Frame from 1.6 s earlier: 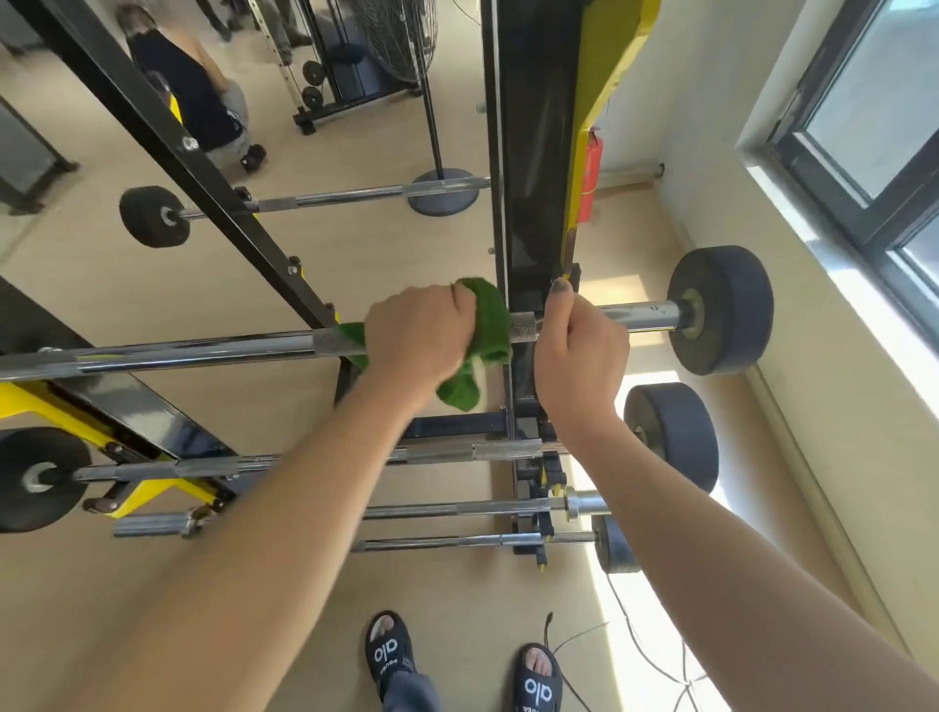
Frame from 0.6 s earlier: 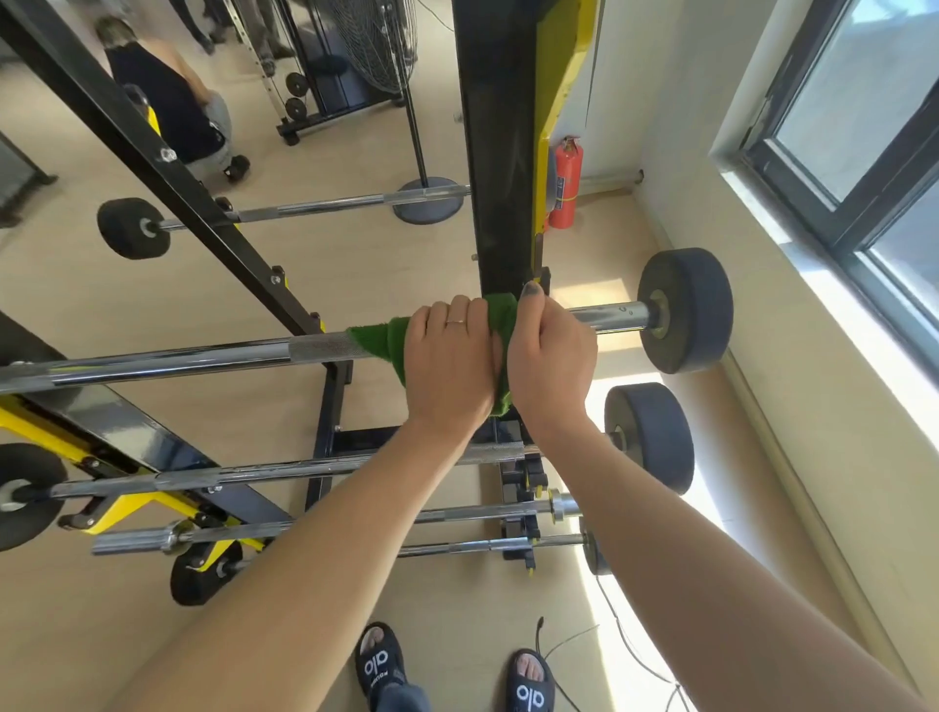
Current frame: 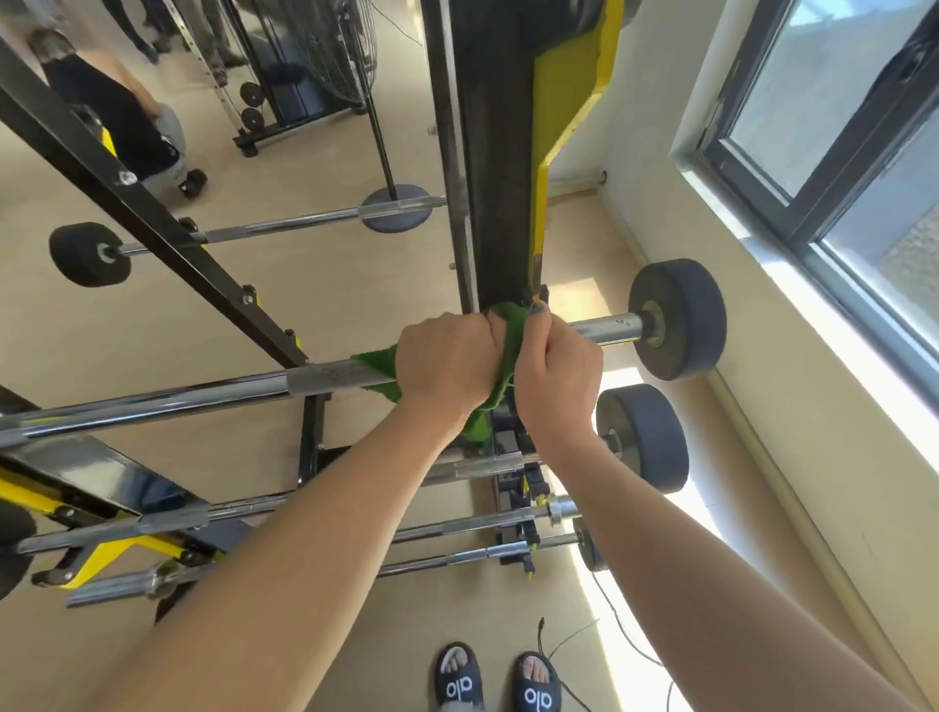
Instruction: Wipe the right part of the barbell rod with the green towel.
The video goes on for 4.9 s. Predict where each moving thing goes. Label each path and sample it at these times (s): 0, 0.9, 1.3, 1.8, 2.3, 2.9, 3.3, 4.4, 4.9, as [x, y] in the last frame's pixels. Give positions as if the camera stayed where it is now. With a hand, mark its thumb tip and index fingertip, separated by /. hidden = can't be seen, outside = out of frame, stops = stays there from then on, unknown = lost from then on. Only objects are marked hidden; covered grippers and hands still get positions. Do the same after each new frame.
green towel: [458, 367] [552, 334] [564, 347] [580, 340] [560, 332] [559, 339] [558, 331] [555, 325] [620, 450]
left hand: [496, 314]/[468, 352] [611, 298]/[595, 308] [636, 315]/[620, 305] [631, 294]/[609, 321] [612, 304]/[606, 321] [615, 307]/[608, 324] [617, 304]/[598, 316] [629, 301]/[622, 319] [601, 426]/[621, 434]
right hand: [543, 306]/[526, 363] [722, 219]/[700, 257] [708, 229]/[649, 250] [698, 246]/[646, 265] [699, 249]/[647, 277] [708, 254]/[651, 273] [719, 251]/[649, 272] [716, 266]/[658, 274] [726, 273]/[708, 242]

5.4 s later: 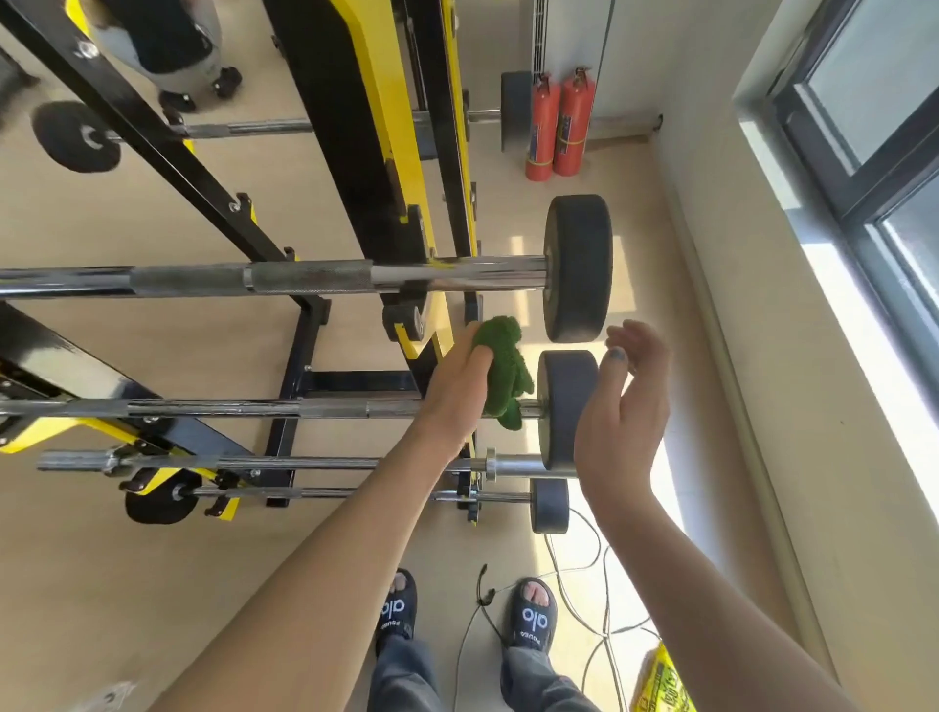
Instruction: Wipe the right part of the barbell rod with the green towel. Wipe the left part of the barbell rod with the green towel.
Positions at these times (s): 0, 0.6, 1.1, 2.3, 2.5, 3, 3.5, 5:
green towel: [502, 370] [524, 442] [502, 442] [497, 419] [513, 435] [485, 404] [489, 437] [434, 410]
left hand: [485, 341]/[505, 330] [536, 416]/[532, 395] [533, 408]/[523, 419] [480, 420]/[490, 391] [507, 445]/[502, 385] [421, 436]/[425, 399] [401, 451]/[395, 380] [339, 449]/[351, 388]
right hand: [623, 355]/[624, 324] [550, 374]/[552, 364] [552, 372]/[554, 377] [551, 381]/[559, 369] [551, 380]/[558, 365] [478, 463]/[473, 397] [471, 442]/[477, 419] [393, 414]/[404, 393]

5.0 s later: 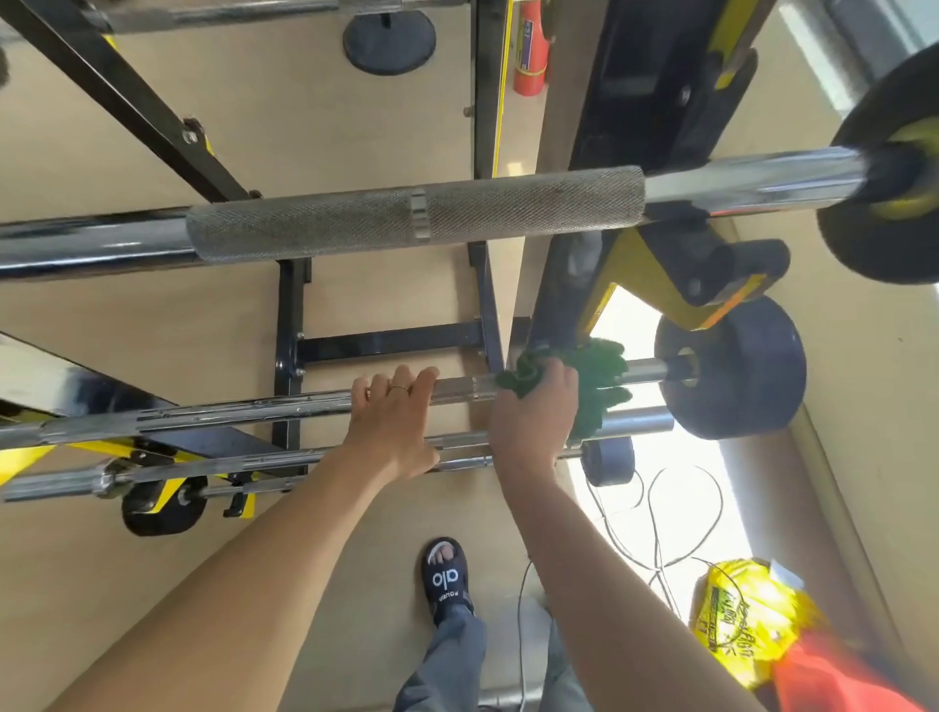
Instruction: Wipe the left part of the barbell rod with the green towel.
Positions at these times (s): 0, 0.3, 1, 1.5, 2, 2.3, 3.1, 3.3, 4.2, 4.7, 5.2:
green towel: [569, 385] [499, 380] [509, 391] [489, 423] [489, 392] [517, 385] [465, 393] [404, 399] [384, 397] [354, 433] [423, 425]
left hand: [435, 443]/[436, 365] [426, 443]/[438, 374] [403, 439]/[440, 371] [406, 436]/[436, 373] [411, 436]/[441, 373] [411, 437]/[441, 373] [322, 440]/[306, 389] [312, 442]/[302, 392] [297, 446]/[304, 400] [297, 445]/[302, 391] [287, 443]/[302, 398]
right hand: [513, 395]/[522, 366] [455, 412]/[458, 374] [482, 435]/[483, 379] [461, 429]/[469, 402] [509, 431]/[487, 372] [522, 419]/[507, 367] [451, 399]/[438, 375] [383, 409]/[375, 387] [387, 407]/[368, 392] [324, 427]/[334, 414] [387, 430]/[392, 409]

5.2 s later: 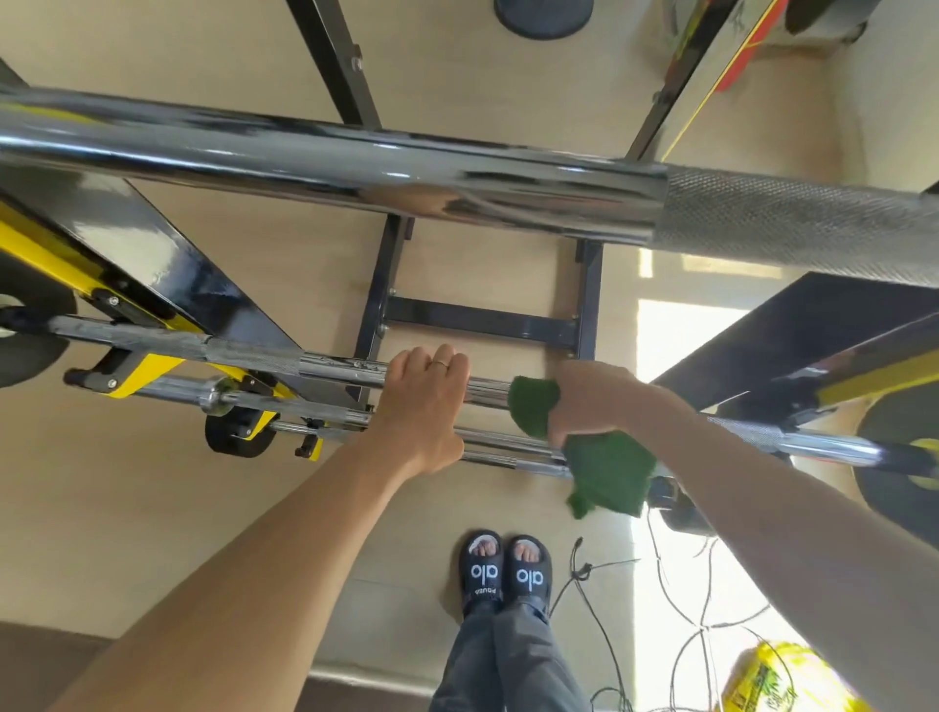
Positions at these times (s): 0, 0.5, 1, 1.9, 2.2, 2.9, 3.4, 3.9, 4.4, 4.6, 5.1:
green towel: [590, 445] [603, 410] [522, 400] [471, 365] [376, 428] [350, 411] [335, 357] [318, 364] [334, 371] [309, 364] [315, 369]
left hand: [439, 424]/[463, 380] [443, 424]/[467, 381] [448, 423]/[463, 375] [253, 398]/[256, 322] [252, 388]/[260, 341] [243, 388]/[261, 342] [247, 388]/[260, 335] [241, 385]/[257, 339] stops
right hand: [548, 439]/[553, 416] [587, 414]/[587, 401] [505, 408]/[503, 395] [453, 400]/[448, 380] [333, 409]/[354, 384] [314, 400]/[333, 381] [303, 364]/[298, 356] [288, 367]/[285, 358] [317, 373]/[314, 363] [282, 366]/[281, 358] [275, 361]/[279, 360]

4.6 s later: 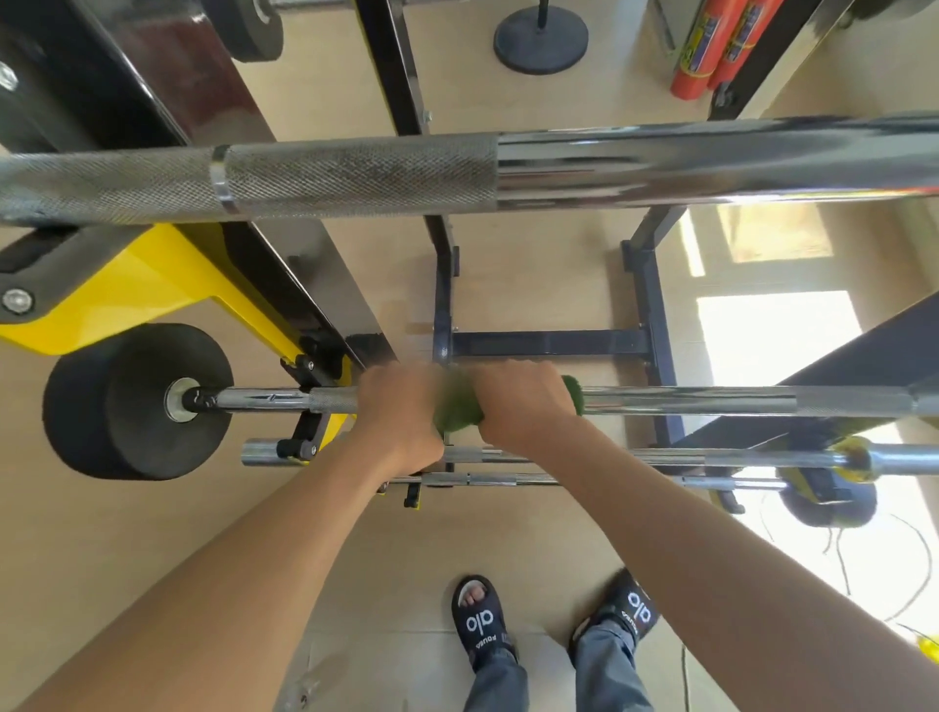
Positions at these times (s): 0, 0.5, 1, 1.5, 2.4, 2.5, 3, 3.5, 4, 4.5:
green towel: [508, 399] [511, 404] [562, 406] [600, 399] [498, 402] [479, 404] [462, 417] [456, 420] [446, 381] [491, 403]
left hand: [432, 430]/[441, 384] [433, 429]/[442, 381] [433, 431]/[446, 384] [431, 431]/[444, 384] [367, 453]/[378, 387] [367, 453]/[378, 387] [360, 454]/[374, 382] [366, 453]/[376, 378] [367, 448]/[375, 367] [299, 443]/[244, 385]
right hand: [480, 405]/[478, 397] [468, 402]/[473, 400] [527, 407]/[517, 394] [577, 407]/[568, 389] [473, 411]/[468, 403] [459, 418]/[460, 405] [438, 441]/[441, 419] [426, 443]/[435, 423] [426, 399]/[418, 383] [478, 418]/[477, 381]

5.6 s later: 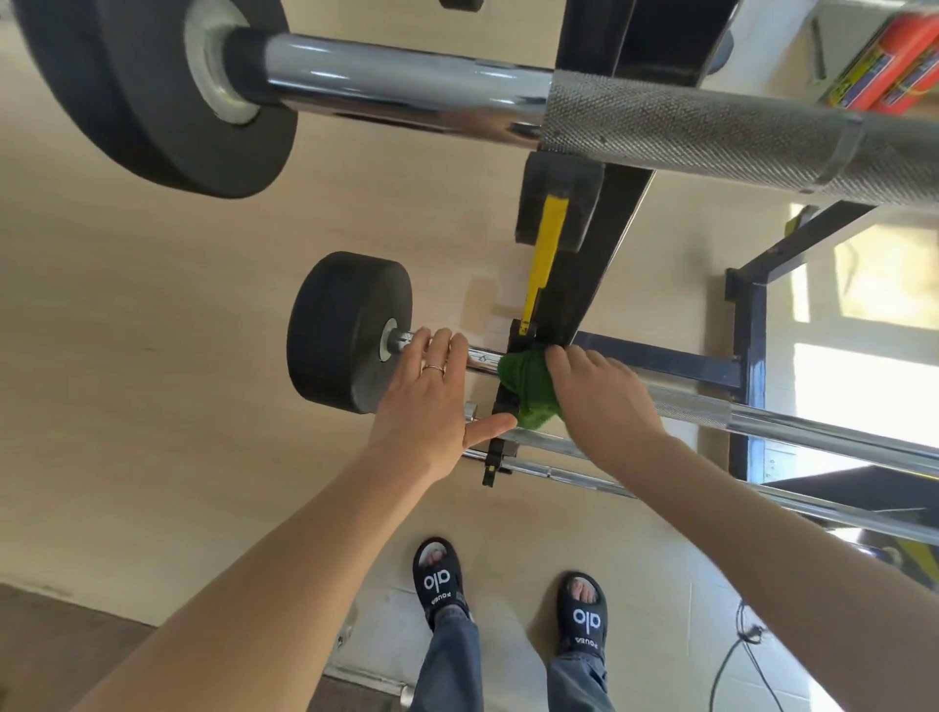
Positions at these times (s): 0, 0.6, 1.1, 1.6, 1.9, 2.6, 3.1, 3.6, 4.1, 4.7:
green towel: [546, 385] [560, 389] [490, 357] [497, 349] [460, 355] [452, 361] [454, 327] [460, 332] [447, 359] [529, 378]
left hand: [516, 411]/[460, 334] [383, 322]/[349, 252] [359, 300]/[340, 262] [343, 293]/[343, 264] [338, 290]/[344, 264] [340, 299]/[344, 268] [338, 292]/[344, 265] [337, 297]/[341, 264] [341, 300]/[336, 261] [347, 299]/[331, 259]
right hand: [560, 399]/[545, 351] [580, 390]/[572, 367] [490, 369]/[487, 332] [428, 327]/[432, 320] [421, 310]/[421, 326] [427, 315]/[432, 327] [419, 339]/[437, 345] [447, 383]/[444, 339] [483, 401]/[459, 345] [638, 434]/[573, 398]

